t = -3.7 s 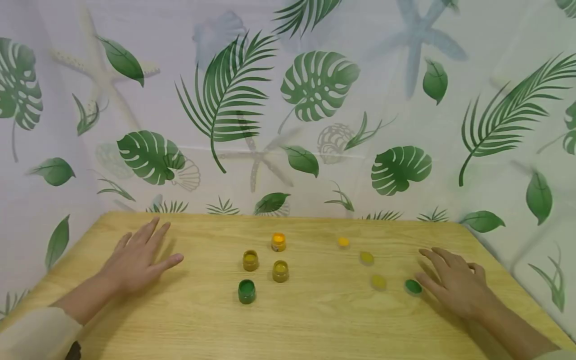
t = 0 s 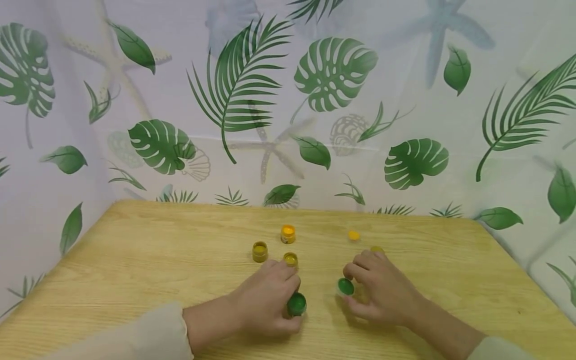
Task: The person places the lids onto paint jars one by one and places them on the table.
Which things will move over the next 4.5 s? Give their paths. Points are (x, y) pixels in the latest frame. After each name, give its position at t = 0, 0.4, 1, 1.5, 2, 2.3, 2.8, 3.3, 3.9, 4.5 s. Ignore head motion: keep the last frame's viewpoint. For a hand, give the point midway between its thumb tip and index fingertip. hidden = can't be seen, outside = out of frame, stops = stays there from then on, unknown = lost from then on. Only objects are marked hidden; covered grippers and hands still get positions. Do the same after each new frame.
green lid: (346, 287) (325, 294) (306, 301) (301, 305) (297, 304) (295, 303) (300, 303) stops
right hand: (350, 281) (331, 287) (314, 292) (308, 297) (306, 299) (306, 297) (308, 293) stops

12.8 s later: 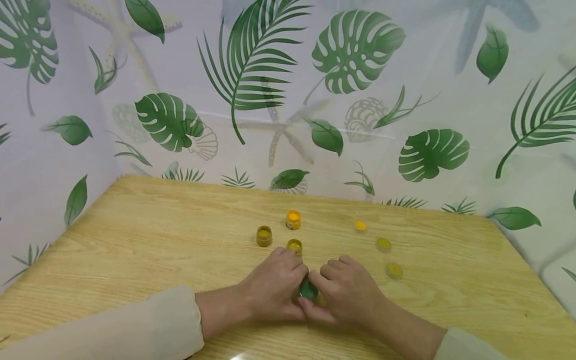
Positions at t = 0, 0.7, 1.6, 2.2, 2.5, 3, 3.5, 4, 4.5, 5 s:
green paint jar: (307, 292) (307, 293) (308, 292) (306, 296) (306, 293) (307, 293) (307, 293) (311, 294) (336, 296) (373, 296)
green lid: (309, 289) (308, 290) (310, 287) (308, 292) (308, 290) (308, 289) (309, 289) (312, 290) (338, 292) (376, 290)
left hand: (313, 289) (313, 288) (316, 290) (315, 289) (313, 289) (313, 288) (312, 289) (311, 290) (294, 275) (291, 259)
right hand: (318, 284) (316, 282) (320, 285) (317, 285) (316, 283) (315, 280) (315, 282) (320, 285) (343, 285) (375, 284)

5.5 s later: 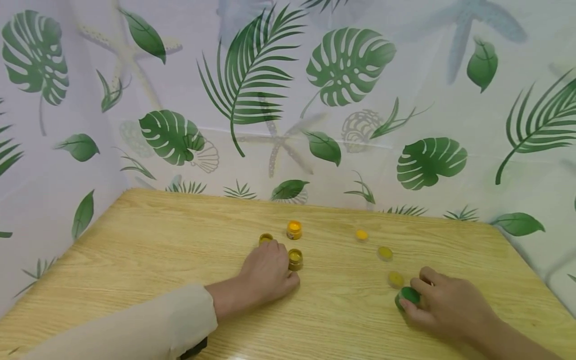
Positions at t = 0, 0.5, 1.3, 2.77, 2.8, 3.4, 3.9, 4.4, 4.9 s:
green paint jar: (407, 300) (433, 279) (432, 273) stops
green lid: (409, 296) (435, 275) (433, 268) stops
olive-yellow paint jar: (295, 259) (295, 259) (284, 272) (284, 272) (284, 273) (287, 278) (290, 282) stops
olive-yellow lid: (396, 280) (396, 280) (396, 280) (396, 278) (396, 279) (361, 279) (323, 279) (301, 279) (293, 278)
left hand: (293, 262) (298, 260) (289, 272) (291, 272) (291, 272) (293, 275) (296, 278) (298, 281) (300, 279)
right hand: (408, 288) (433, 270) (410, 256) (398, 273) (398, 273) (364, 272) (330, 272) (312, 271) (305, 272)

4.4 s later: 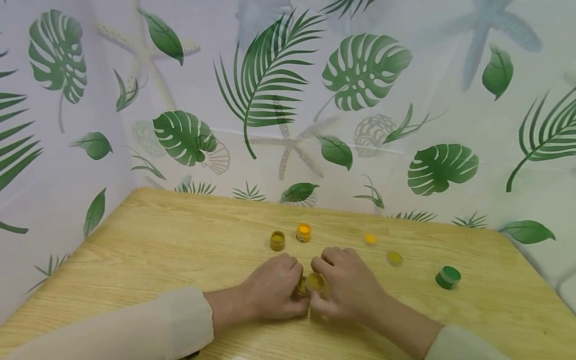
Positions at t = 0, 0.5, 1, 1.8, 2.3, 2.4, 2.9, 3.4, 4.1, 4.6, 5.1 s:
olive-yellow lid: (315, 282) (307, 281) (306, 278) stops
left hand: (309, 284) (311, 282) (309, 278) stops
right hand: (324, 274) (316, 275) (315, 270) (312, 271) (314, 274) (314, 274) (314, 273) (312, 268) (312, 265) (314, 269) (314, 274)

